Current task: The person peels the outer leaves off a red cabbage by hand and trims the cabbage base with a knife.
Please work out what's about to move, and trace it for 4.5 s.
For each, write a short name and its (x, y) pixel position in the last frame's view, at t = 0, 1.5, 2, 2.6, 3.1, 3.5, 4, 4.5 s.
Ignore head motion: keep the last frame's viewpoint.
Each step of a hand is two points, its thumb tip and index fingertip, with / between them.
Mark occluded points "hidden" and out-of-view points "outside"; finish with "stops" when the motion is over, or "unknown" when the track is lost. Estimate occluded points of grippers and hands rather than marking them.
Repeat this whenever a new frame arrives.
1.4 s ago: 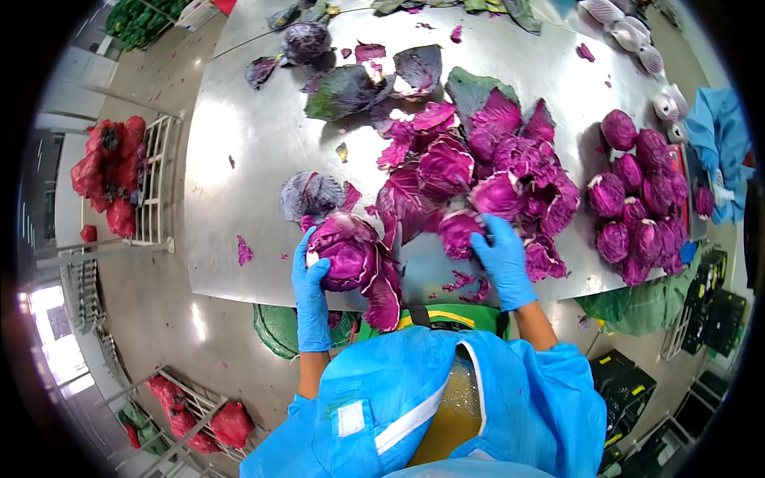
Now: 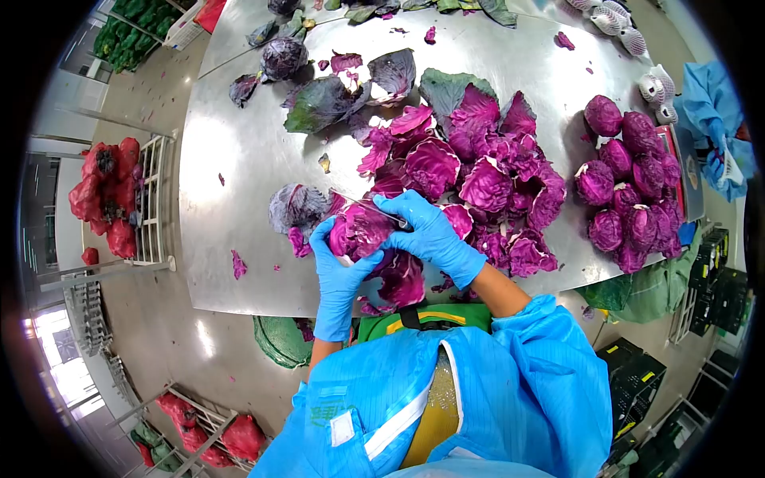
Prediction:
red cabbage head: (360, 232) (377, 234) (379, 240) (389, 247) (391, 251) (369, 263) (358, 258) (362, 260)
curved steel knife: (373, 209) (381, 214) (379, 224) (402, 185) (389, 227) (429, 161) (371, 249) (369, 251)
left hand: (380, 252)/(332, 217) (396, 251)/(353, 219) (397, 262)/(357, 219) (405, 275)/(373, 227) (414, 275)/(362, 226) (385, 289)/(336, 243) (315, 249)/(330, 232) (349, 271)/(334, 234)
right hand: (380, 244)/(380, 200) (399, 229)/(398, 198) (396, 252)/(388, 206) (423, 196)/(424, 183) (389, 239)/(390, 201) (447, 182)/(460, 178) (377, 283)/(385, 197) (386, 257)/(378, 231)

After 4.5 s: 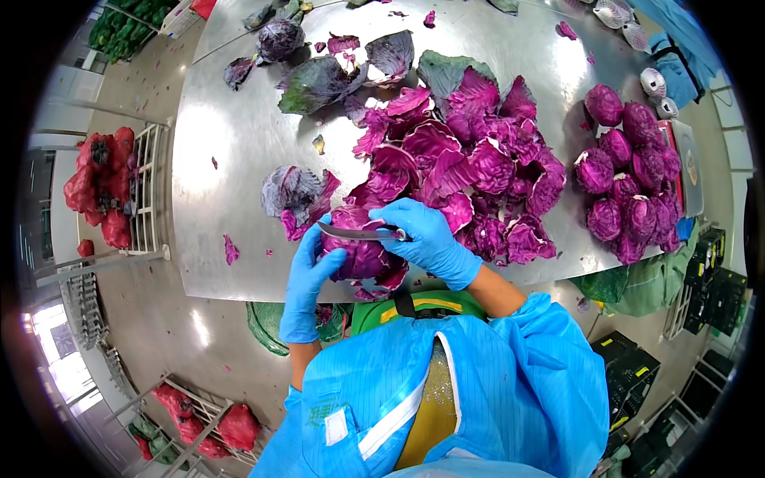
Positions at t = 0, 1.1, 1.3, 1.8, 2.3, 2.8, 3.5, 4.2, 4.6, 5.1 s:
red cabbage head: (356, 243) (349, 240) (348, 233) (346, 249) (356, 228) (366, 223) (365, 230) (359, 237) (366, 241) (354, 237)
curved steel knife: (363, 233) (341, 228) (340, 222) (350, 218) (361, 214) (369, 231) (371, 223) (396, 224) (360, 222) (443, 171)
broad purple cabbage leaf: hidden hidden hidden (409, 165) (386, 163) stops
left hand: (343, 253)/(328, 215) (364, 261)/(327, 224) (372, 246)/(333, 220) (346, 261)/(311, 242) (358, 235)/(321, 223) (379, 245)/(328, 201) (380, 256)/(335, 209) (372, 265)/(326, 219) (378, 272)/(338, 216) (372, 268)/(320, 213)
right hand: (381, 240)/(374, 212) (363, 235)/(364, 198) (366, 230)/(375, 204) (441, 148)/(449, 147) (372, 243)/(382, 193) (396, 227)/(394, 200) (381, 237)/(386, 203) (398, 244)/(408, 185) (382, 248)/(369, 201) (426, 218)/(420, 210)

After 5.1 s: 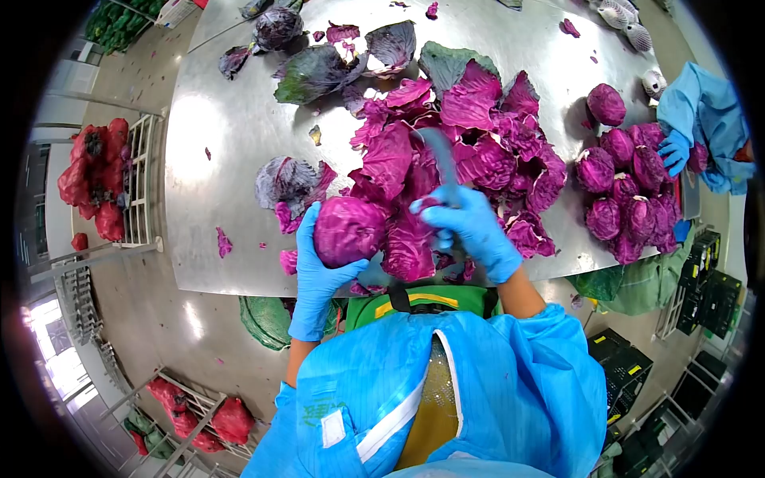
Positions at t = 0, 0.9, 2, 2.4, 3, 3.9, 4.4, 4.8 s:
red cabbage head: (350, 232) (358, 232) (360, 230) (363, 229) (338, 251) (341, 228) (342, 240) (349, 240)
curved steel knife: (445, 165) (456, 163) (370, 233) (394, 201) (419, 178) (356, 194) (353, 213) (358, 216)
left hand: (369, 264)/(315, 206) (380, 259)/(318, 211) (390, 254)/(329, 207) (390, 252)/(328, 205) (312, 273)/(312, 213) (366, 249)/(305, 206) (344, 248)/(312, 214) (359, 248)/(321, 212)
right hand: (426, 214)/(420, 204) (465, 186)/(470, 159) (381, 242)/(383, 200) (383, 235)/(391, 216) (410, 226)/(392, 191) (360, 239)/(358, 201) (357, 244)/(366, 208) (377, 238)/(380, 209)

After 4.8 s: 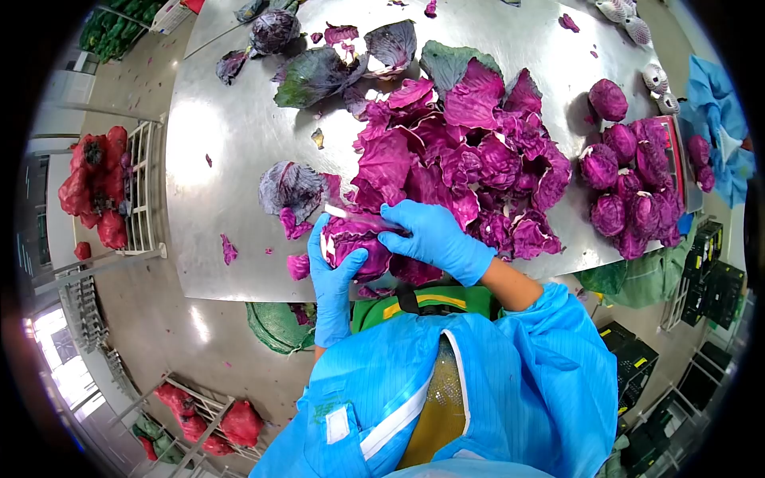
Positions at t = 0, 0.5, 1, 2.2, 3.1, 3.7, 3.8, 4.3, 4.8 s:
red cabbage head: (356, 245) (356, 249) (353, 249) (358, 250) (360, 243) (357, 235) (354, 244) (353, 245) (341, 241)
curved steel knife: (365, 220) (391, 191) (357, 237) (347, 269) (350, 260) (355, 199) (345, 217) (333, 241) (340, 234)
left hand: (366, 253)/(327, 218) (361, 260)/(326, 218) (361, 261)/(325, 217) (375, 271)/(340, 215) (382, 275)/(342, 218) (375, 270)/(324, 214) (376, 269)/(329, 217) (377, 274)/(328, 220) (355, 261)/(302, 222)
right hand: (384, 242)/(386, 212) (418, 202)/(421, 193) (373, 252)/(360, 218) (371, 242)/(354, 223) (381, 248)/(373, 229) (366, 237)/(351, 188) (361, 242)/(342, 204) (364, 239)/(345, 207) (394, 221)/(391, 177)

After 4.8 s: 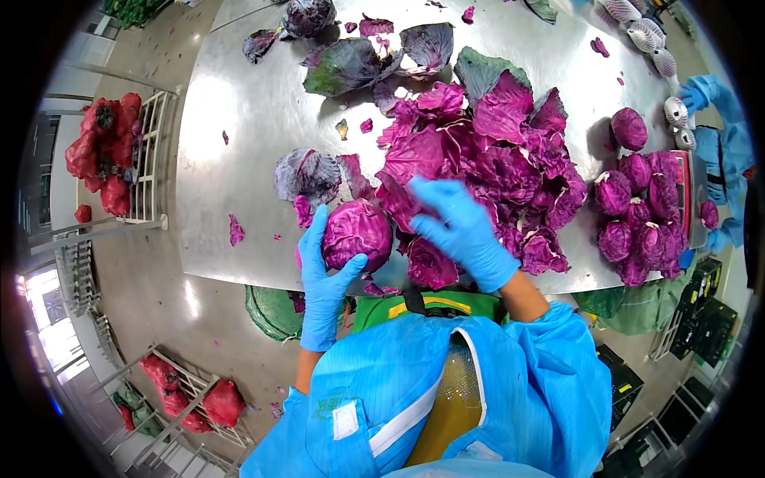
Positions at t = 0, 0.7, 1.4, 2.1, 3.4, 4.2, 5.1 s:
red cabbage head: (357, 237) (359, 234) (358, 238) (377, 231) (374, 233) (377, 236) (378, 246)
curved steel knife: (358, 229) (369, 221) (424, 179) (399, 209) (400, 204) (395, 204) (373, 244)
left hand: (370, 258)/(320, 212) (368, 250)/(329, 204) (365, 255)/(316, 219) (376, 232)/(364, 202) (346, 249)/(358, 250) (392, 263)/(348, 205) (402, 280)/(338, 222)
right hand: (414, 223)/(417, 179) (381, 250)/(376, 206) (444, 193)/(445, 179) (381, 262)/(413, 180) (384, 256)/(409, 190) (405, 230)/(401, 198) (398, 250)/(389, 209)

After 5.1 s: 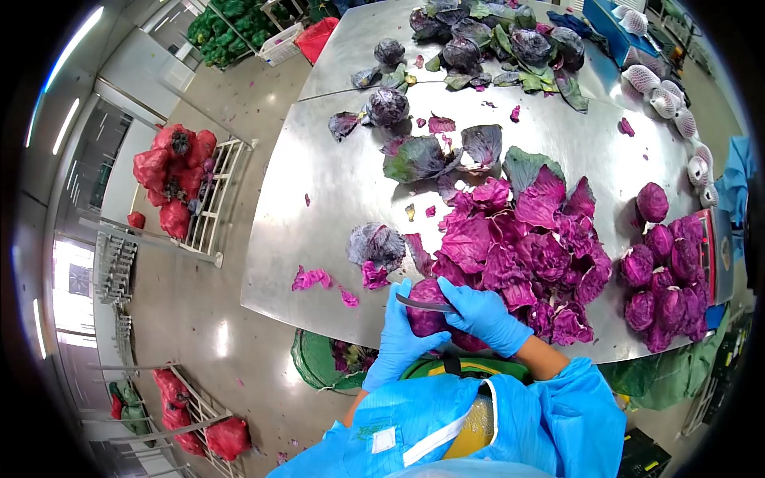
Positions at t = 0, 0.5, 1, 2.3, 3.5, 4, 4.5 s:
curved steel knife: (427, 305) (452, 280) (451, 285) (433, 321) (490, 298) (443, 296) (441, 292)
left hand: (446, 338)/(400, 284) (446, 334)/(401, 286) (431, 320)/(404, 282) (465, 320)/(419, 275) (442, 325)/(398, 284) (450, 327)/(407, 286) (452, 323)/(410, 282)
right hand: (446, 313)/(443, 278) (470, 291)/(475, 283) (444, 316)/(448, 273) (459, 314)/(463, 300) (491, 325)/(481, 326) (459, 316)/(468, 317) (460, 315)/(464, 315)

